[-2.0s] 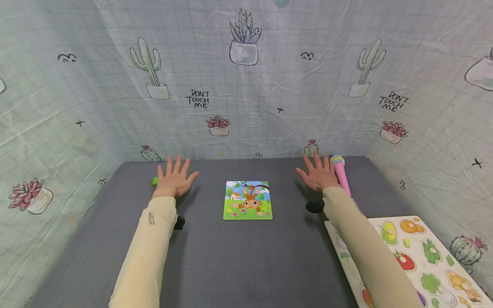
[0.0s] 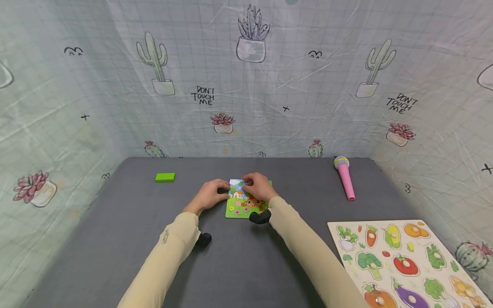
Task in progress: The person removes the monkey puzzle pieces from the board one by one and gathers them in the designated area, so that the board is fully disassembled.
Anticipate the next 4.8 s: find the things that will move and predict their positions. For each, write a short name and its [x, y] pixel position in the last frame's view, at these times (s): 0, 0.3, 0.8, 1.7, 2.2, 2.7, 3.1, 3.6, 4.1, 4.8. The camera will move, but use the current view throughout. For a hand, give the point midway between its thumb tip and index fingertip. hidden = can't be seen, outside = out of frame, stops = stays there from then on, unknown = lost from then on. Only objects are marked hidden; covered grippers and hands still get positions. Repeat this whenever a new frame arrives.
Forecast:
jigsaw corner piece with sky and leaves: [236, 185] [236, 185] [237, 184] [236, 185] [239, 184] [252, 177] [272, 174] [282, 175] stops
right hand: [240, 184] [238, 184] [238, 185] [235, 185] [235, 186] [250, 176] [270, 172] [282, 173] [281, 176] [278, 178]

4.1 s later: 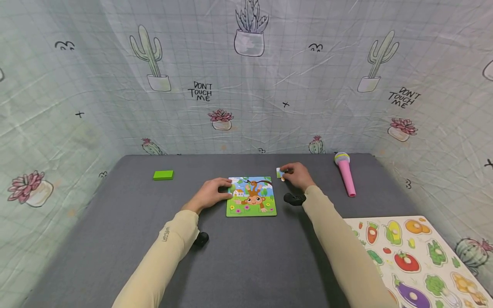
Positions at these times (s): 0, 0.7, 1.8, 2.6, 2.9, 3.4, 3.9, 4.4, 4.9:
right hand: [281, 173] [277, 175] [247, 183] [241, 186] [241, 186] [241, 186] [244, 182] [249, 183] [249, 187]

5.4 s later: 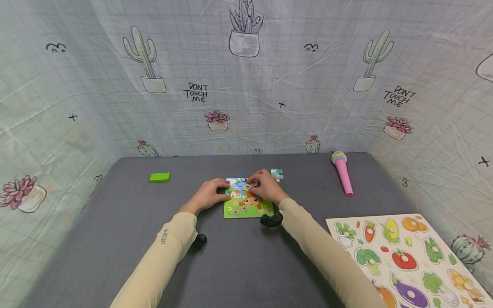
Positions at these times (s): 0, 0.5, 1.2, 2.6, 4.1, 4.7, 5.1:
jigsaw edge piece with branch and monkey tail: [247, 184] [247, 184] [250, 179] [291, 175] [289, 172] [293, 173] [293, 173]
right hand: [246, 187] [245, 186] [250, 181] [294, 173] [292, 173] [284, 169] [259, 183]

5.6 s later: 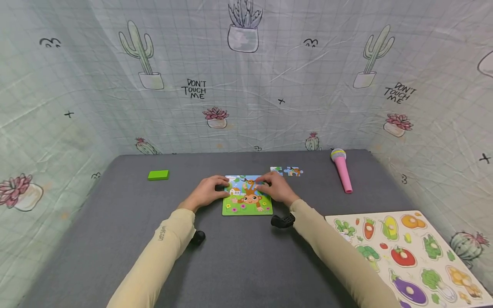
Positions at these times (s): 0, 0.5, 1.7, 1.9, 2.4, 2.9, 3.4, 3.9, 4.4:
jigsaw corner piece with branch tip: [260, 181] [260, 181] [260, 181] [260, 181] [260, 181] [262, 179] [283, 171] [309, 165] [312, 169]
right hand: [255, 186] [253, 188] [254, 187] [254, 187] [255, 185] [258, 181] [279, 171] [305, 164] [310, 169]

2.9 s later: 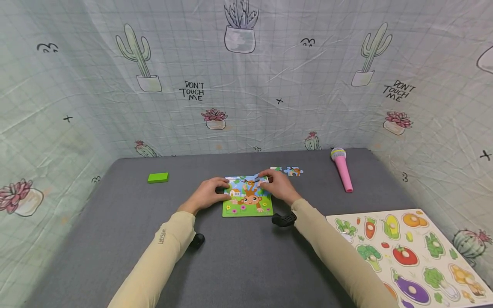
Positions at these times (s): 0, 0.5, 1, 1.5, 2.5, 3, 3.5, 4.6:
jigsaw corner piece with branch tip: [262, 180] [282, 172] [309, 165] [312, 169] [312, 170] [311, 171] hidden [311, 171]
right hand: [257, 181] [278, 171] [305, 164] [310, 169] [310, 171] [310, 172] [295, 168] [235, 193]

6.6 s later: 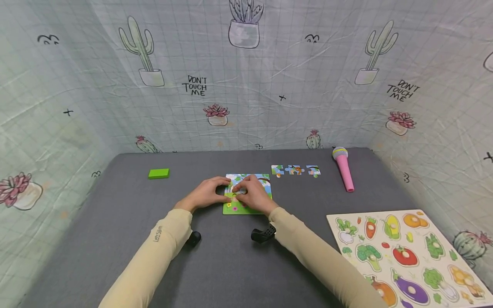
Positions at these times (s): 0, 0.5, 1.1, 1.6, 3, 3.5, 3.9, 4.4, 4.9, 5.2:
jigsaw edge piece with house and grass: [236, 192] [237, 191] [240, 189] [269, 176] [279, 181] stops
right hand: [232, 195] [234, 193] [238, 190] [265, 177] [280, 183] [280, 184] [280, 183] [262, 184] [250, 189] [249, 190]

